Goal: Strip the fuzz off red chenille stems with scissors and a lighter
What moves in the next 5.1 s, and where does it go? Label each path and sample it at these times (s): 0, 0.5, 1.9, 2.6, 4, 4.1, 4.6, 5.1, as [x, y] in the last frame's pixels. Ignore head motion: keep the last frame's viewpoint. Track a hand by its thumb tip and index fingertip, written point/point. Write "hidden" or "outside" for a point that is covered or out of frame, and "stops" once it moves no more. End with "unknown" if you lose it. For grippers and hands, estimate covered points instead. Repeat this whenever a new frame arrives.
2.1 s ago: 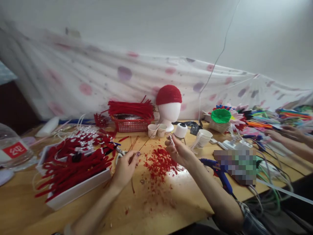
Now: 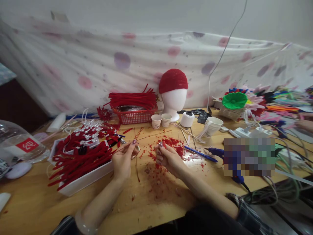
thin stripped red chenille stem: [135, 142] [130, 159] [131, 157] [137, 152] [132, 146] [132, 146] [133, 148] [134, 150]
red lighter: [161, 150] [166, 154] [177, 144] [160, 153] [166, 158] [165, 158] [171, 154] [175, 149]
left hand: [136, 142]/[134, 142] [146, 150]/[146, 149] [145, 150]/[144, 149] [145, 150]/[143, 147] [137, 144]/[135, 146] [137, 144]/[134, 146] [140, 146]/[138, 148] [141, 147]/[139, 149]
right hand: [159, 145]/[159, 148] [164, 146]/[167, 156] [176, 140]/[179, 147] [159, 145]/[163, 154] [164, 147]/[166, 162] [164, 147]/[165, 162] [170, 146]/[170, 157] [173, 144]/[175, 152]

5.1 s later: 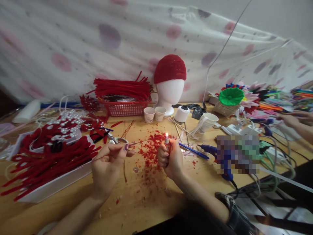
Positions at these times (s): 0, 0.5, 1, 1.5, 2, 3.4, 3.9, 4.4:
thin stripped red chenille stem: [120, 149] [121, 149] [123, 151] [122, 153] [121, 153] [121, 153] [121, 155] [115, 156]
red lighter: [167, 147] [162, 149] [168, 145] [161, 150] [162, 150] [154, 156] [146, 159] [161, 152]
left hand: [128, 146]/[126, 148] [129, 147]/[128, 147] [132, 149]/[130, 148] [132, 150]/[130, 149] [131, 149]/[129, 149] [134, 150]/[132, 150] [136, 151]/[133, 151] [136, 151]/[131, 147]
right hand: [166, 141]/[167, 150] [162, 143]/[162, 153] [167, 139]/[168, 148] [160, 142]/[160, 153] [161, 142]/[161, 153] [153, 146]/[151, 160] [145, 149]/[145, 163] [160, 143]/[160, 155]

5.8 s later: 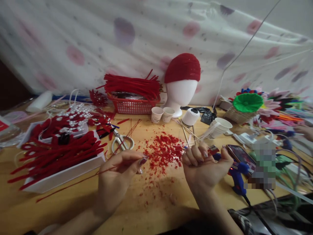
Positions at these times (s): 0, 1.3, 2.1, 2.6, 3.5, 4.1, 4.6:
thin stripped red chenille stem: [110, 169] [133, 186] [147, 160] [143, 153] [144, 151] [150, 152] [150, 153]
red lighter: [210, 153] [155, 172] [161, 172] [163, 168] [164, 164] [170, 164] [170, 162]
left hand: [144, 159]/[143, 159] [143, 164]/[151, 161] [141, 146]/[140, 147] [140, 147]/[138, 145] [143, 149]/[139, 148] [147, 151]/[143, 152] [146, 153]/[143, 158]
right hand: [221, 146]/[207, 157] [135, 189]/[142, 187] [152, 174]/[161, 184] [152, 169]/[160, 178] [164, 162]/[165, 168] [173, 157]/[164, 155] [173, 157]/[163, 156]

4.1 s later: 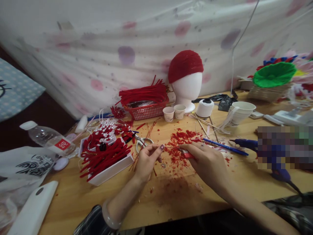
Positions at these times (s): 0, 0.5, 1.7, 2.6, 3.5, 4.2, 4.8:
thin stripped red chenille stem: [167, 148] [167, 148] [167, 146] [170, 152] [172, 152] [167, 146] [168, 154]
red lighter: [188, 155] [188, 154] [196, 147] [191, 146] [196, 145] [200, 144] [193, 146]
left hand: [164, 146]/[161, 149] [164, 147]/[163, 153] [153, 140]/[153, 156] [167, 152]/[167, 162] [169, 154]/[173, 167] [159, 147]/[166, 166] [168, 152]/[170, 166]
right hand: [189, 148]/[181, 149] [189, 149]/[181, 149] [184, 153]/[190, 163] [178, 143]/[184, 150] [183, 140]/[193, 152] [186, 138]/[196, 149] [179, 142]/[189, 155]

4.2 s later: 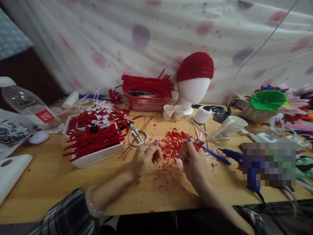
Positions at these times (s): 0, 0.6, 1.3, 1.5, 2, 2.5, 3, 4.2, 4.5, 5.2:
thin stripped red chenille stem: [165, 141] [165, 149] [160, 144] [161, 144] [161, 145] [158, 147] [159, 148] stops
red lighter: [197, 146] [190, 146] [173, 155] [173, 154] [176, 152] [185, 148] [174, 154] [177, 155] [180, 152] [181, 152]
left hand: [159, 140]/[161, 160] [165, 148]/[165, 161] [160, 142]/[163, 152] [162, 144]/[163, 154] [162, 144]/[164, 154] [163, 144]/[164, 155] [162, 145]/[163, 155] [164, 146]/[164, 154] stops
right hand: [186, 137]/[191, 150] [178, 140]/[184, 154] [172, 147]/[172, 158] [171, 148]/[171, 158] [175, 146]/[174, 155] [185, 141]/[183, 151] [173, 145]/[171, 157] [177, 149]/[175, 158] [181, 148]/[178, 154] [182, 146]/[179, 154]

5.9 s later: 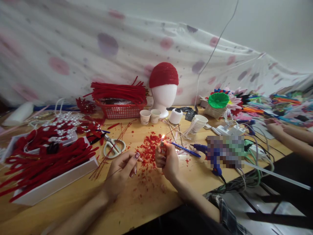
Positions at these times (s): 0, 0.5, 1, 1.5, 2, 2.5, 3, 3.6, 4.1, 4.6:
red lighter: [163, 149] [161, 151] [162, 150] [163, 150] [149, 162] [161, 154] [164, 150] [161, 153] [159, 154] [151, 159]
right hand: [163, 145]/[161, 152] [160, 146]/[159, 154] [162, 145]/[160, 152] [163, 144]/[161, 152] [146, 153]/[151, 168] [161, 146]/[160, 158] [163, 146]/[162, 154] [161, 147]/[159, 155] [159, 148]/[157, 157] [149, 153]/[150, 164]

